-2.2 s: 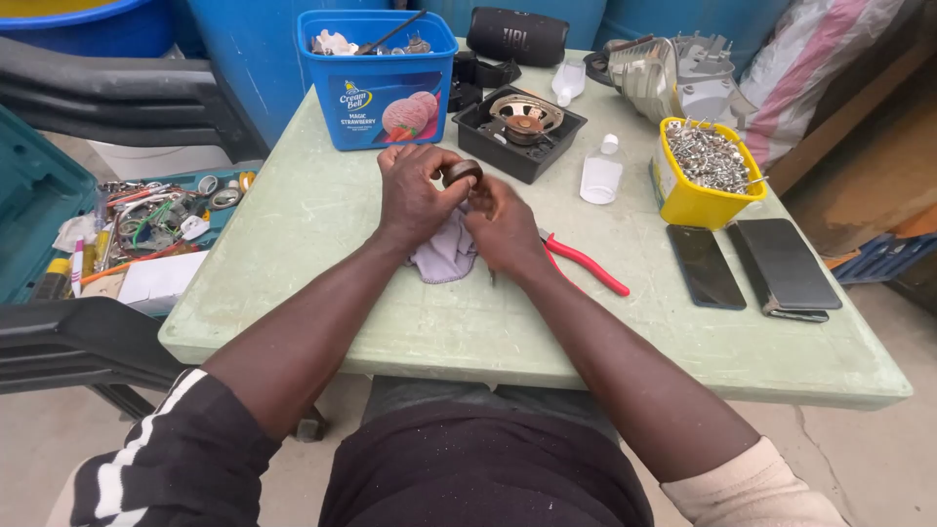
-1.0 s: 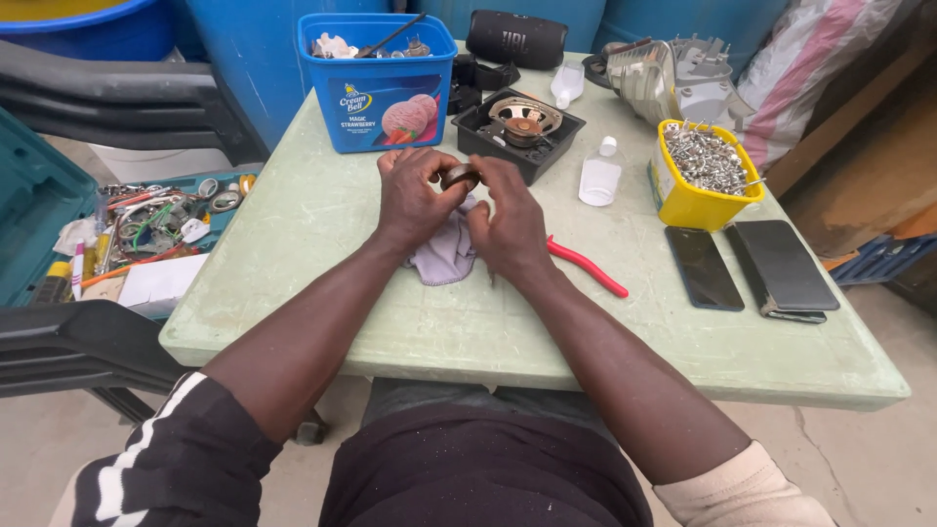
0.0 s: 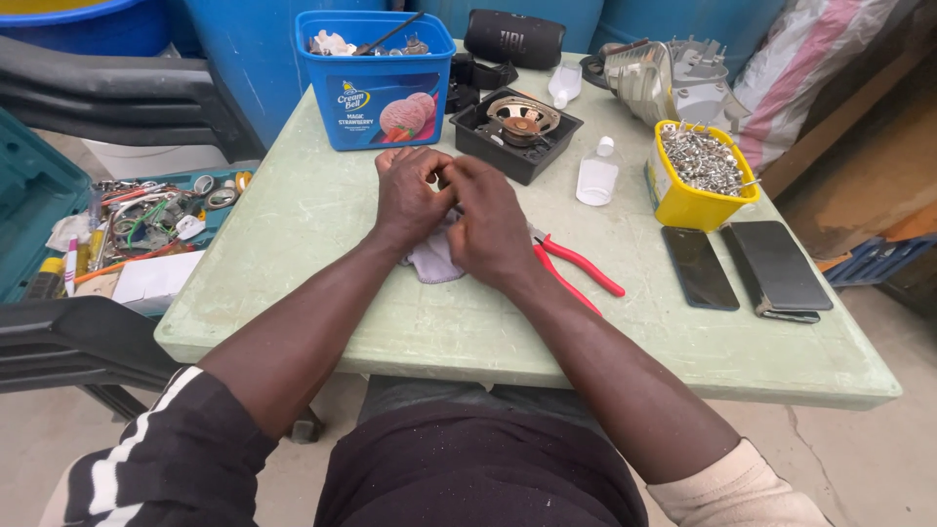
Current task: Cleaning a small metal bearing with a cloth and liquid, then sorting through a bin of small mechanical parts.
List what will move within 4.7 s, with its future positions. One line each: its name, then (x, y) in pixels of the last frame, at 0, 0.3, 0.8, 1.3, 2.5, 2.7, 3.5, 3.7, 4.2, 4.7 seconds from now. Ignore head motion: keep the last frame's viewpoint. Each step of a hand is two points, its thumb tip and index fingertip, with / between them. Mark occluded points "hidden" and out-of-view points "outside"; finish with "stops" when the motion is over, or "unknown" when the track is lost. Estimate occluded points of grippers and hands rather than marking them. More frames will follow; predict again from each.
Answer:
small metal bearing: (438, 177) (453, 173) (454, 173) (454, 174) (464, 173) (472, 176) (464, 206) (467, 195) (470, 192) (477, 187)
left hand: (462, 175)/(455, 174) (463, 181)/(451, 170) (468, 175)/(456, 170) (464, 178)/(453, 171) (476, 173)/(471, 165) (470, 160)/(475, 155) (474, 204)/(471, 167) (483, 207)/(480, 159) (471, 187)/(458, 140) (475, 201)/(464, 149)
right hand: (462, 215)/(442, 165) (468, 221)/(465, 178) (478, 213)/(469, 157) (474, 213)/(470, 158) (459, 212)/(477, 148) (462, 205)/(482, 151) (461, 234)/(466, 185) (465, 219)/(472, 176) (464, 220)/(473, 172) (470, 214)/(482, 168)

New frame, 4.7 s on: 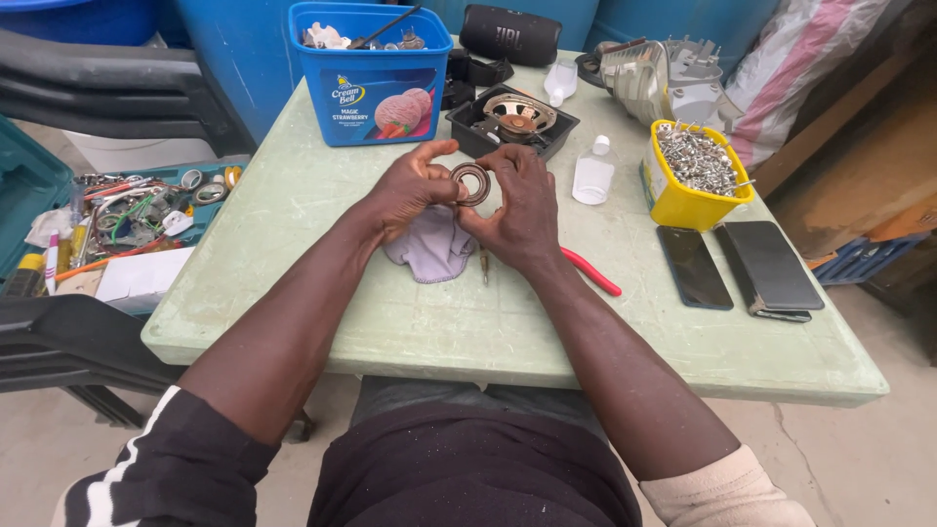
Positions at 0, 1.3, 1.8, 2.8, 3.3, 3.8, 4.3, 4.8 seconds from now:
left hand: (468, 199)/(457, 145) (474, 186)/(453, 139) (475, 186)/(454, 138) (462, 193)/(453, 140) (467, 201)/(471, 165) (466, 171)/(464, 144) (462, 190)/(468, 137) (480, 197)/(478, 186)
right hand: (463, 212)/(475, 165) (459, 216)/(471, 173) (456, 215)/(472, 174) (457, 213)/(476, 172) (454, 219)/(470, 177) (458, 201)/(491, 174) (469, 202)/(481, 151) (470, 194)/(490, 162)

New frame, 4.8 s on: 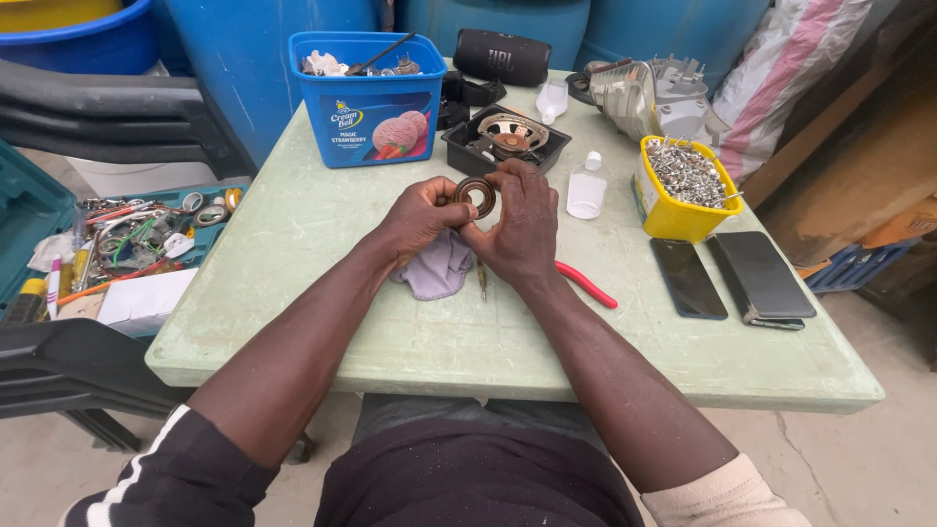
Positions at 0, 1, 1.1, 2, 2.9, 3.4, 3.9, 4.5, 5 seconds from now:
lavender cloth: (435, 266) (435, 266) (435, 266) (434, 262) (448, 215) (471, 219) (461, 240) (420, 252) (461, 257)
left hand: (477, 215)/(474, 204) (470, 202)/(467, 194) (471, 201)/(468, 195) (437, 235)/(434, 225) (447, 194)/(448, 176) (473, 189)/(467, 197) (468, 236)/(456, 238) (405, 227)/(425, 226) (451, 263)/(446, 238)
right hand: (467, 213)/(486, 181) (451, 224)/(470, 181) (452, 221)/(473, 178) (470, 214)/(506, 179) (458, 231)/(472, 183) (468, 215)/(480, 188) (453, 245)/(474, 218) (441, 289)/(481, 224) (454, 285)/(464, 270)

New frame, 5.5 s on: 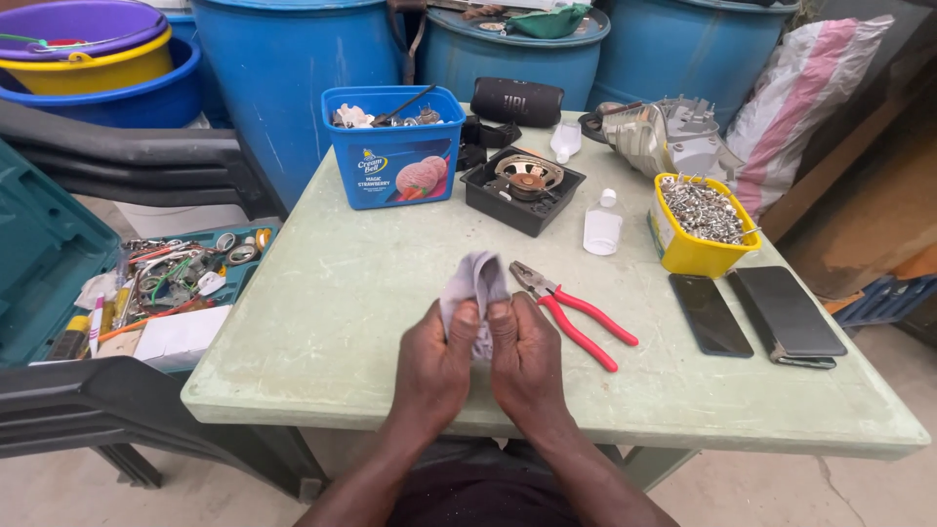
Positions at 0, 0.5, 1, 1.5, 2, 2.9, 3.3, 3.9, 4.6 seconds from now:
small metal bearing: hidden hidden hidden hidden (480, 289) (471, 334) (471, 334) (477, 318) (475, 318)
lavender cloth: (477, 293) (469, 296) (482, 314) (476, 303) (482, 299) (443, 316) (443, 318) (445, 304) (442, 296)
left hand: (471, 302)/(481, 335) (467, 308)/(476, 329) (478, 330)/(495, 315) (436, 313)/(464, 284) (472, 321)/(482, 284) (422, 287)/(458, 298) (426, 272)/(455, 295) (473, 309)/(465, 288) (456, 314)/(468, 301)
right hand: (496, 304)/(488, 332) (485, 323)/(478, 337) (503, 306)/(494, 328) (491, 323)/(513, 269) (498, 305)/(504, 268) (449, 365)/(470, 300) (445, 368)/(462, 301) (456, 336)/(493, 295) (456, 353)/(474, 284)

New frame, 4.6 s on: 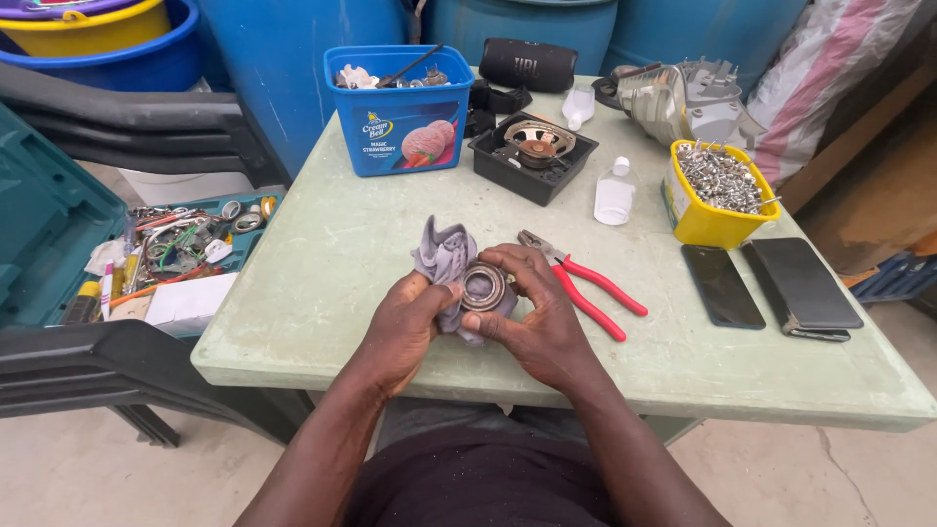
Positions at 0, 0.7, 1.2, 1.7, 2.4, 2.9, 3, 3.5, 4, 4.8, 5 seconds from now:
small metal bearing: (482, 287) (474, 290) (486, 275) (526, 244) (517, 244) (529, 255) (524, 252) (601, 138) (534, 138) stops
lavender cloth: (448, 265) (447, 248) (445, 263) (448, 285) (477, 299) (433, 280) (431, 275) (421, 264) (415, 282) (476, 243) (490, 316)
left hand: (462, 282)/(474, 270) (468, 265)/(466, 248) (451, 249)/(463, 261) (435, 250)/(444, 253) (487, 305)/(497, 291) (424, 258)/(430, 251) (424, 255)/(427, 245) (413, 246)/(422, 234) (406, 255)/(419, 239) (474, 263)/(475, 214) (451, 282)/(471, 280)
right hand: (462, 321)/(481, 253) (458, 312)/(476, 261) (466, 304)/(498, 241) (555, 246)/(509, 235) (507, 272)/(522, 221) (509, 285)/(541, 227) (509, 284)/(537, 221) (583, 157)/(612, 131) (530, 132)/(553, 135) (491, 230)/(479, 184) (514, 271)/(506, 244)

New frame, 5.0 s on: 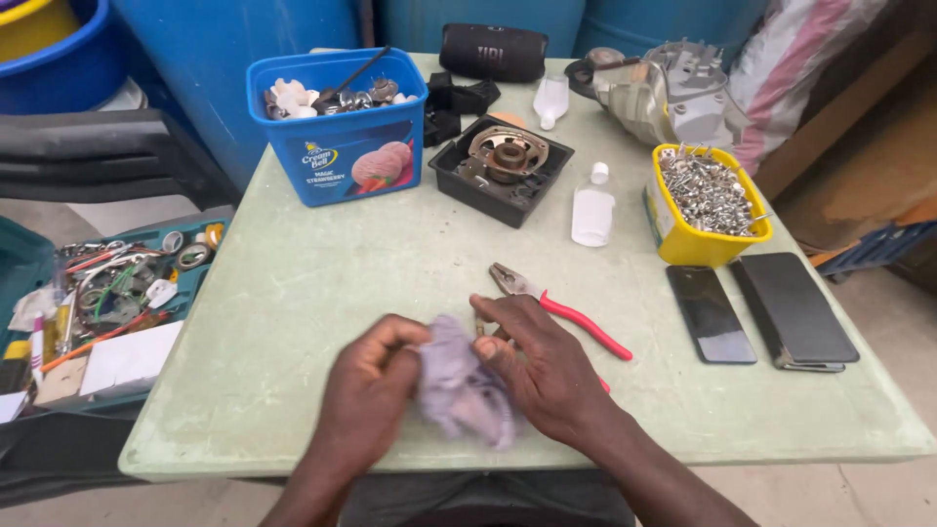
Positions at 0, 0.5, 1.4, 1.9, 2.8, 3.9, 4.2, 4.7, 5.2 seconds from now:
lavender cloth: (463, 382) (445, 389) (490, 356) (496, 347) (533, 256) stops
red-handled pliers: (558, 315) (556, 310) (535, 306) (597, 286) stops
small thin screwdriver: (480, 328) (510, 303) (559, 262) (592, 263) stops
blue ice cream tub of parts: (340, 127) (340, 127) (340, 127) (340, 127) (370, 139) (362, 181) (370, 179) (367, 168) (369, 167)
thin black rod: (356, 72) (356, 72) (356, 72) (356, 72) (356, 72) (383, 155) (390, 228) (409, 269) (402, 245)
left hand: (414, 355)/(437, 350) (439, 401)/(437, 384) (482, 349)/(489, 339) (483, 346)/(475, 329) (273, 93)/(256, 83) (268, 185)/(248, 130) (317, 195)/(280, 159) (321, 199)/(284, 154) (324, 206)/(288, 155)
right hand: (484, 348)/(474, 302) (512, 338)/(473, 321) (532, 318)/(532, 288) (497, 346)/(481, 304) (419, 77)/(434, 83) (441, 194)/(455, 152) (451, 194)/(462, 155) (410, 238)/(412, 236) (399, 251)/(395, 235)

